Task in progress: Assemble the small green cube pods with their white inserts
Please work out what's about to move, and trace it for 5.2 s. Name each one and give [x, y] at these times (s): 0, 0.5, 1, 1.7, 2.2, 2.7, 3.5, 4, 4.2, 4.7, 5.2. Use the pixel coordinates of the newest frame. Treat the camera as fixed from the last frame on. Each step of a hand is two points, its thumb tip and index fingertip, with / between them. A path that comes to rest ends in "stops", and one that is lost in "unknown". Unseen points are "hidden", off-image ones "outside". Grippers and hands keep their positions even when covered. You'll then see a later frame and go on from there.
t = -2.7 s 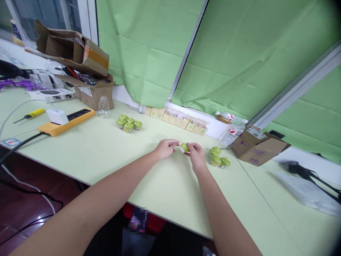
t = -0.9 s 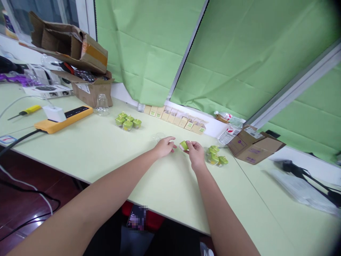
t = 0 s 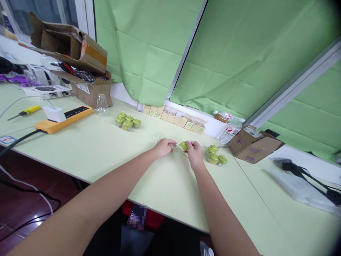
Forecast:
left hand: [172, 145]/[177, 144] [173, 143]/[177, 142] [172, 145]/[177, 144] [178, 148]/[180, 145] [179, 149]/[180, 148] [180, 148]/[181, 148] [180, 148]/[180, 145] [182, 149]/[183, 147] [182, 149]/[184, 147] [183, 148]/[179, 149] [181, 151]/[177, 152]

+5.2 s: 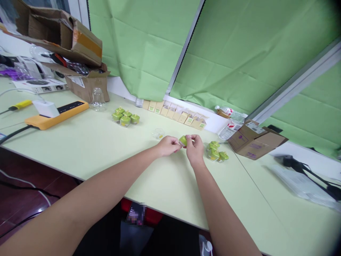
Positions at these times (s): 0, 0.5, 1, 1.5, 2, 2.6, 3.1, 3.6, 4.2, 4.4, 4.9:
green pod top with white insert: [183, 141] [181, 142] [186, 140] [177, 143] [175, 146] [175, 145] [177, 145] [177, 145] [178, 145] [179, 145] [190, 150]
small clear plastic cup: [159, 134] [159, 134] [167, 141] [175, 148] [173, 150] [175, 151] [176, 149] [176, 149] [177, 149] [177, 148] [188, 153]
left hand: [181, 147]/[176, 149] [178, 146]/[179, 141] [164, 127]/[164, 119] [178, 155]/[181, 141] [177, 154]/[178, 146] [178, 146]/[179, 142] [169, 136]/[170, 133] [168, 137]/[170, 134] [169, 137]/[171, 134] [168, 137]/[171, 134] [167, 140]/[171, 137]
right hand: [188, 135]/[188, 138] [184, 136]/[185, 139] [191, 135]/[191, 139] [180, 138]/[180, 139] [176, 141]/[176, 143] [176, 142]/[176, 144] [180, 140]/[180, 143] [180, 141]/[181, 143] [181, 141]/[181, 143] [182, 141]/[180, 143] [194, 147]/[191, 147]

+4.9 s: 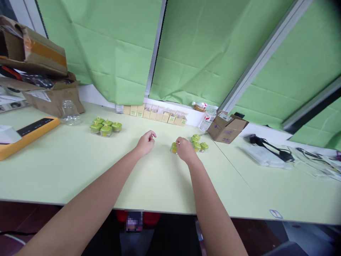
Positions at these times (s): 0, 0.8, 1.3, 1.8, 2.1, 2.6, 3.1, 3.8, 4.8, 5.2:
green pod top with white insert: [175, 147] [207, 152] [208, 151] [208, 150] [207, 150] stops
small clear plastic cup: [173, 151] hidden hidden hidden hidden hidden hidden [204, 154] stops
green pod top: [106, 129] [106, 129] [106, 129] [106, 129] [106, 129] [106, 129] [107, 128] [161, 147] [169, 146] [168, 146]
left hand: [152, 142]/[156, 138] [153, 140]/[156, 138] [154, 141]/[156, 138] [153, 142]/[156, 139] [154, 142]/[156, 139] [151, 138]/[154, 137] [123, 130]/[121, 126] [167, 154]/[165, 138] [163, 150]/[172, 142] [165, 152]/[174, 143]
right hand: [179, 144]/[176, 144] [211, 154]/[209, 150] [208, 151]/[213, 148] [207, 154]/[213, 149] [205, 154]/[211, 149] [204, 152]/[211, 147] [205, 149]/[209, 144] [165, 147]/[164, 146] [167, 147]/[167, 143] [166, 148]/[166, 146]

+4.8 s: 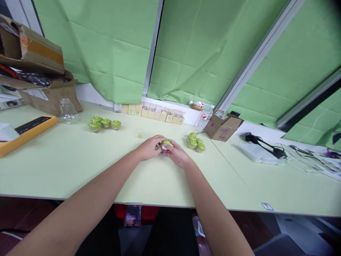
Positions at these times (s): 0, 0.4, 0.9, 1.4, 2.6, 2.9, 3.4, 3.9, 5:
green pod top: [166, 143] [165, 143] [165, 143] [162, 144] [160, 144] [160, 142] stops
white pod insert: [164, 147] [165, 147] [167, 148] [166, 145] [167, 145] [168, 143] [170, 143] [168, 145] [166, 147]
left hand: [160, 147]/[169, 139] [162, 149]/[171, 140] [165, 150]/[171, 139] [166, 151]/[168, 142] [165, 150]/[167, 139] [163, 148]/[164, 138] stops
right hand: [164, 144]/[164, 141] [164, 145]/[163, 144] [166, 145]/[164, 145] [165, 146]/[165, 145] [168, 143]/[164, 141] [168, 142]/[166, 140] [168, 145]/[170, 139] [167, 148]/[165, 142] [164, 150]/[166, 151]

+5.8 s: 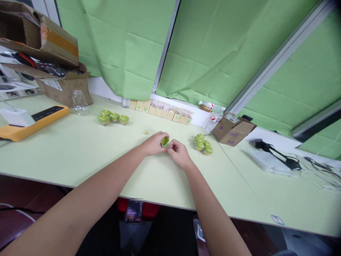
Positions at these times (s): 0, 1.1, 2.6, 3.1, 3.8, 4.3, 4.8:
left hand: [168, 149]/[170, 140] [169, 149]/[169, 139] [168, 147]/[168, 135] [167, 149]/[169, 137] [158, 138]/[164, 137] [157, 139]/[162, 137] [164, 138]/[170, 135]
right hand: [171, 151]/[173, 150] [170, 149]/[172, 148] [169, 147]/[167, 148] [169, 150]/[168, 152] [173, 149]/[170, 142] [174, 147]/[174, 141] [170, 144]/[167, 143]

